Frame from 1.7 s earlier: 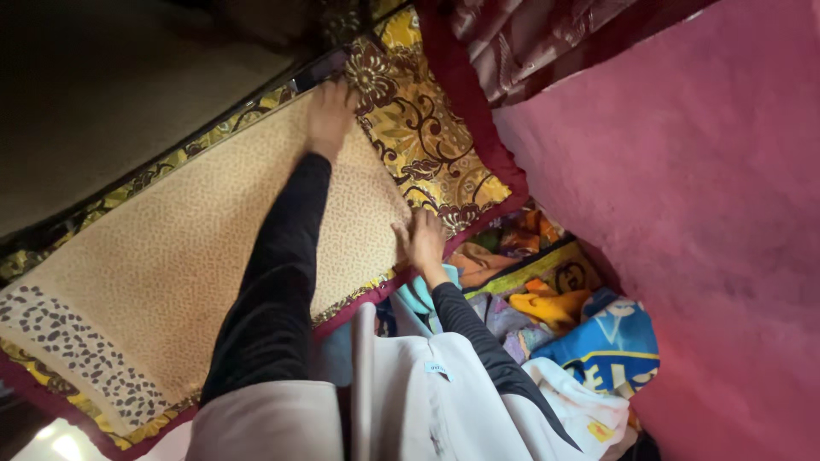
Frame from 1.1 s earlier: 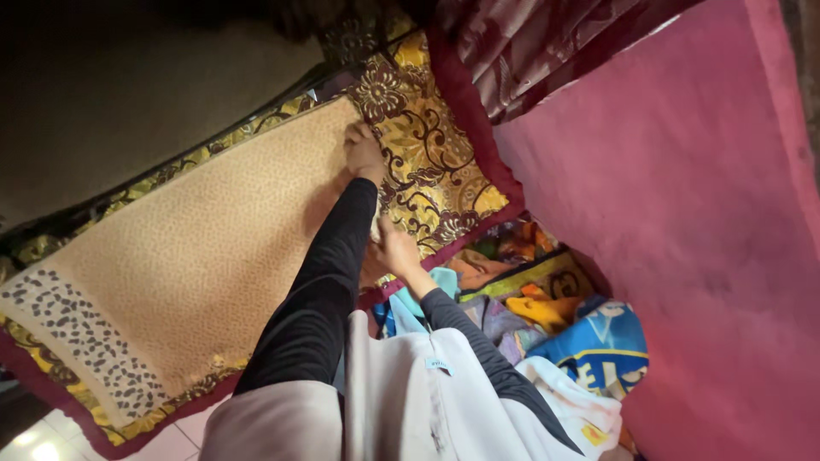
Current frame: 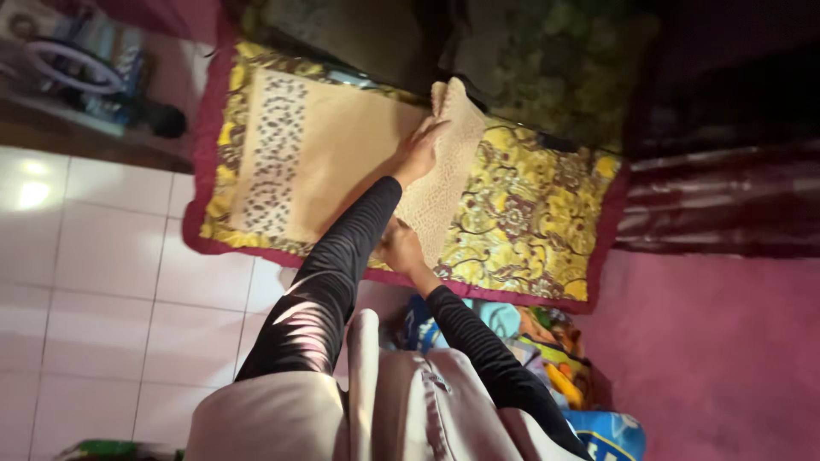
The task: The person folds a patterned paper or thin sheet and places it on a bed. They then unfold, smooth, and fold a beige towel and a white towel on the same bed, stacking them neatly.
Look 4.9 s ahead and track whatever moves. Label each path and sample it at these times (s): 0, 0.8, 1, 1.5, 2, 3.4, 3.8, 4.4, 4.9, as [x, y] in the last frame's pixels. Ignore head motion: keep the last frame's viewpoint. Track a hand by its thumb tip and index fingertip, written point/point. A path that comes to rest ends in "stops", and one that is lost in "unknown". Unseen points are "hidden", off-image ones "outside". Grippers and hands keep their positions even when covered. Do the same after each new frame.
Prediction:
beige towel with spotted border: [359, 173] [322, 156] [326, 153] [327, 149] [329, 154] [329, 163] [335, 130] [333, 195] [337, 174]
left hand: [428, 145]/[448, 123] [252, 128]/[263, 88] [257, 128]/[260, 85] [278, 139]/[265, 106] [286, 150]/[267, 120] [279, 124]/[280, 118] [246, 112]/[253, 93] [260, 218]/[259, 186] [257, 165]/[258, 156]
right hand: [377, 241]/[383, 220] [237, 230]/[236, 206] [264, 219]/[253, 195] [313, 156]/[323, 131] [362, 161]/[378, 139] [391, 144]/[385, 142] [427, 144]/[425, 136] [414, 233]/[416, 218] [415, 172]/[439, 179]

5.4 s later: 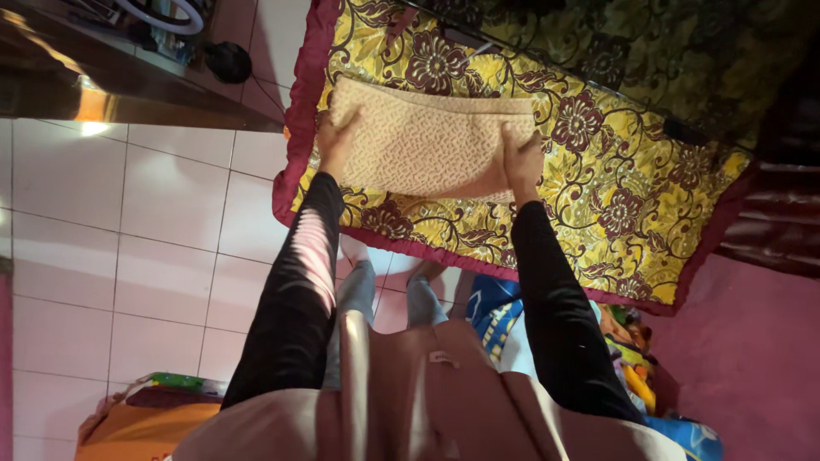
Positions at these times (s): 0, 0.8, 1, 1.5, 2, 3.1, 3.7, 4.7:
beige towel with spotted border: [432, 143] [428, 192] [426, 196] [433, 204] [447, 164] [437, 163] [513, 183] [511, 178]
left hand: [358, 114]/[341, 109] [346, 239]/[358, 239] [350, 191]/[351, 177] [379, 176]/[359, 147] [387, 125]/[360, 91] [402, 225]/[404, 202] [601, 315]/[599, 290] [449, 203]/[449, 167]
right hand: [510, 128]/[540, 135] [508, 254]/[502, 233] [493, 205]/[501, 191] [504, 211]/[504, 188] [504, 154]/[531, 130] [448, 160]/[465, 144] [654, 192]/[661, 178] [470, 211]/[493, 178]

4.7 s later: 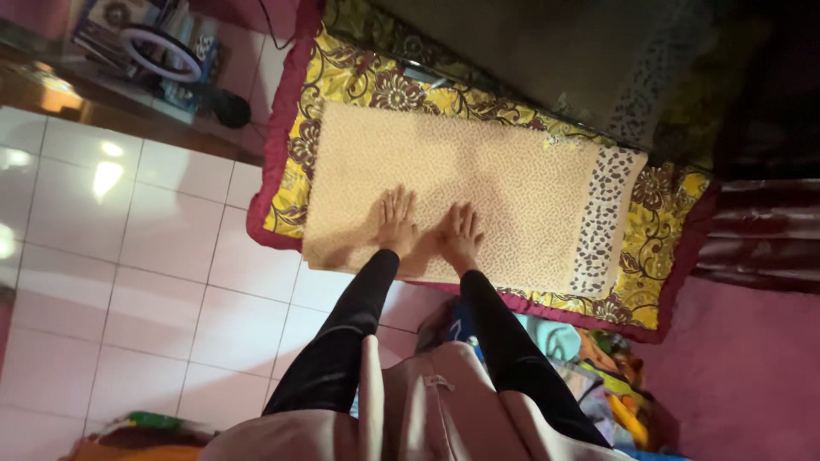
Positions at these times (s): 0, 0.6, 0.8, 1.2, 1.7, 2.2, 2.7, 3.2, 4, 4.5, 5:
beige towel with spotted border: [468, 199] [465, 199] [465, 199] [465, 199] [465, 199] [467, 199] [505, 206] [518, 204] [526, 207] [522, 210] [520, 200]
left hand: [415, 226]/[411, 190] [408, 239]/[410, 206] [405, 244]/[407, 214] [392, 242]/[391, 212] [361, 213]/[316, 192] [345, 226]/[321, 196] [445, 245]/[446, 207] [492, 255]/[489, 232] [461, 224]/[441, 194] [452, 234]/[440, 212] [445, 219]/[429, 210]
right hand: [435, 233]/[455, 201] [410, 245]/[435, 215] [413, 249]/[433, 214] [416, 244]/[434, 212] [410, 235]/[441, 207] [407, 242]/[423, 215] [466, 226]/[462, 217] [495, 227]/[501, 219] [467, 227]/[483, 204] [467, 231]/[482, 206] [499, 221]/[516, 216]

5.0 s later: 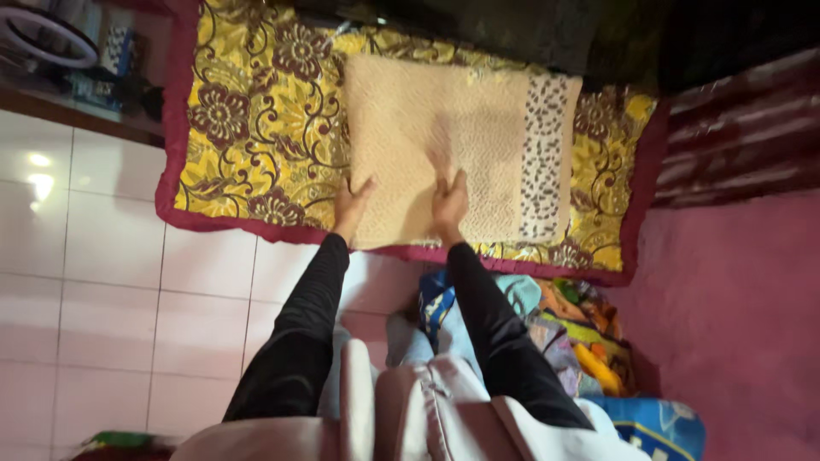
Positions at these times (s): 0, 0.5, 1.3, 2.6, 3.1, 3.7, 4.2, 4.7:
beige towel with spotted border: [457, 154] [463, 155] [519, 158] [520, 168] [528, 180] [431, 247] [176, 331] outside
left hand: [374, 181]/[361, 176] [395, 194]/[382, 176] [526, 210]/[536, 178] [490, 165]/[478, 153] [485, 181]/[472, 149] [380, 260]/[345, 227] [169, 376]/[123, 366] outside
right hand: [438, 179]/[457, 172] [373, 182]/[400, 154] [560, 185]/[573, 174] [563, 180]/[550, 180] [570, 217]/[566, 197] [487, 299]/[489, 246] [249, 351]/[241, 297] outside

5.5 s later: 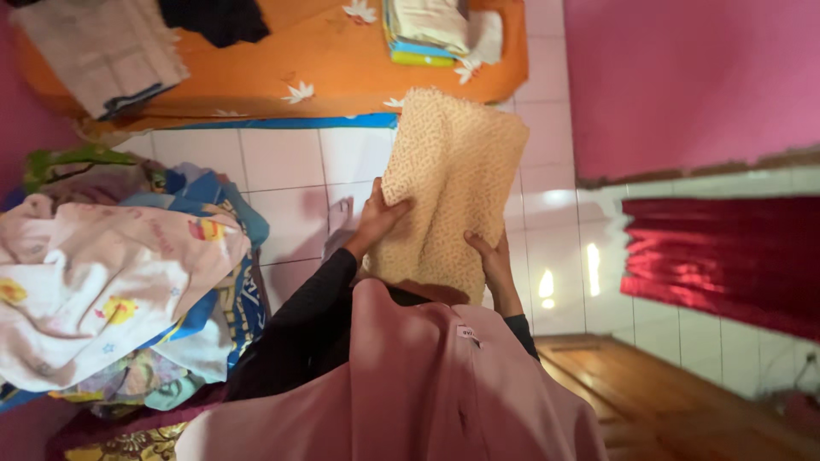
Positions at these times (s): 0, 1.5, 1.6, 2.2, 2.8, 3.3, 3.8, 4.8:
beige towel with spotted border: [446, 195] outside outside outside outside stops
left hand: [410, 202]/[393, 180] outside outside [307, 7]/outside outside outside [334, 21]/outside [234, 272]/[183, 299]
right hand: [468, 233]/[480, 212] outside outside [344, 15]/outside outside outside [338, 4]/outside [215, 243]/[174, 242]

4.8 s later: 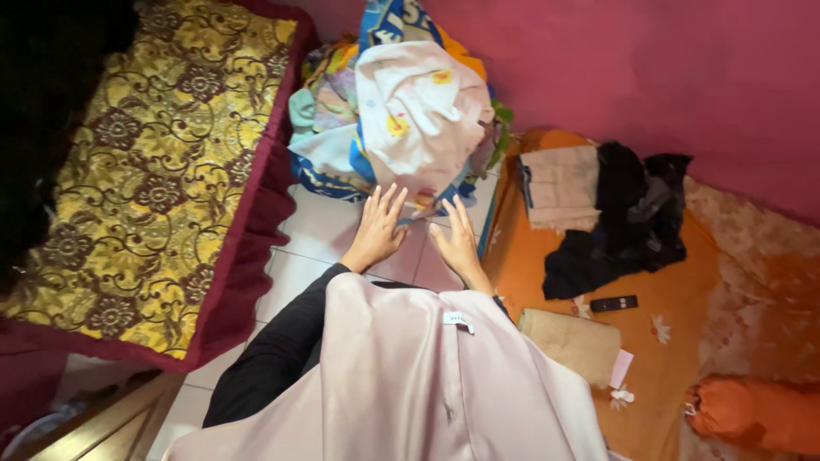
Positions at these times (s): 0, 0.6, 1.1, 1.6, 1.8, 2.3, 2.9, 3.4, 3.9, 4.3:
white towel with yellow prints: [420, 115] [420, 115] [424, 122] [420, 127] [419, 130] [421, 138] [388, 114] [326, 116] [189, 156] [111, 188]
left hand: [405, 230]/[403, 189] [376, 164]/[365, 132] [394, 115]/[384, 83] [394, 105]/[387, 76] [384, 113]/[377, 86] [383, 94]/[373, 57] [348, 46]/[330, 38] [231, 90]/[216, 79] [33, 185]/outside outside
right hand: [433, 227]/[446, 200] [405, 155]/[406, 129] [405, 93]/[404, 70] [387, 64]/[387, 32] [387, 62]/[383, 30] [393, 85]/[389, 69] [356, 44]/[351, 23] [258, 62]/[256, 39] [118, 102]/[102, 89] [3, 89]/outside

